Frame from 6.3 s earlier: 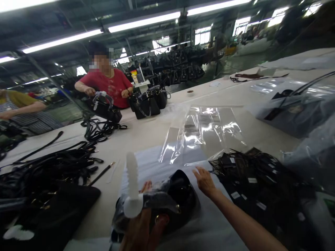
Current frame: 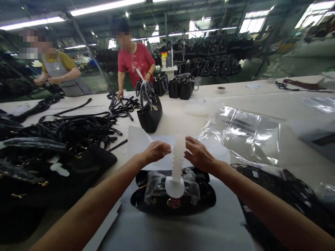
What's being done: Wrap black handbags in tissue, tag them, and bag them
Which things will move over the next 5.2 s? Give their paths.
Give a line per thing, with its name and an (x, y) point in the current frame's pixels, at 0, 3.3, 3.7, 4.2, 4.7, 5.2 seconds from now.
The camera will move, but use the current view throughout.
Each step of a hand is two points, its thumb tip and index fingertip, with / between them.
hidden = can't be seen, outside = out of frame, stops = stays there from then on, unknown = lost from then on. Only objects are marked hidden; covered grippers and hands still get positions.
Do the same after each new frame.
black handbag with gold emblem: (174, 194) (189, 222) (182, 217) (184, 217) (187, 220) (188, 220)
white tissue sheet: (177, 181) outside outside (194, 248) outside outside
left hand: (171, 151)/(170, 152) (178, 240)/(189, 231) (175, 231)/(180, 221) (177, 231)/(181, 220) stops

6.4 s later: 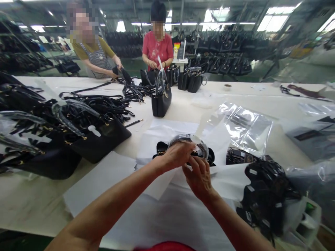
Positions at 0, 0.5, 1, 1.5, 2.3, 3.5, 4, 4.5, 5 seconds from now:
black handbag with gold emblem: (184, 154) (181, 155) (181, 155) (181, 155) (181, 155) (188, 161) (190, 164) (186, 161) (183, 161)
white tissue sheet: (183, 171) (186, 170) (187, 170) (188, 170) (186, 168) (192, 174) (194, 176) (189, 172) (186, 169)
small piece of clear tape: hidden hidden hidden hidden hidden hidden outside (245, 209) (184, 171)
left hand: (191, 150)/(192, 156) (183, 182)/(194, 172) (190, 167)/(189, 155) (189, 164)/(189, 151) (183, 164)/(188, 159) (181, 173)/(193, 171) (182, 173)/(195, 172) (176, 171)/(186, 166) (177, 173)/(183, 167)
right hand: (187, 166)/(182, 164) (181, 157)/(180, 160) (181, 152)/(181, 156) (189, 147)/(189, 139) (184, 164)/(181, 165) (320, 243)/(315, 246) outside unknown

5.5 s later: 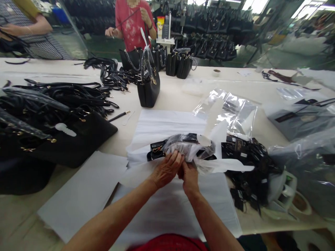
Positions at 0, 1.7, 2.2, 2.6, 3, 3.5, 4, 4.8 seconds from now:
black hang tag with string: hidden hidden hidden (292, 149) (311, 172) (292, 178) (283, 174) (279, 175)
left hand: (176, 167)/(183, 157) (182, 150)/(175, 126) unknown
right hand: (181, 159)/(181, 167) (239, 169)/(235, 166) (247, 152)/(246, 148) (301, 143)/(299, 145) (332, 164)/(324, 163) (310, 169)/(303, 168) (297, 165)/(292, 165) (292, 165)/(288, 166)

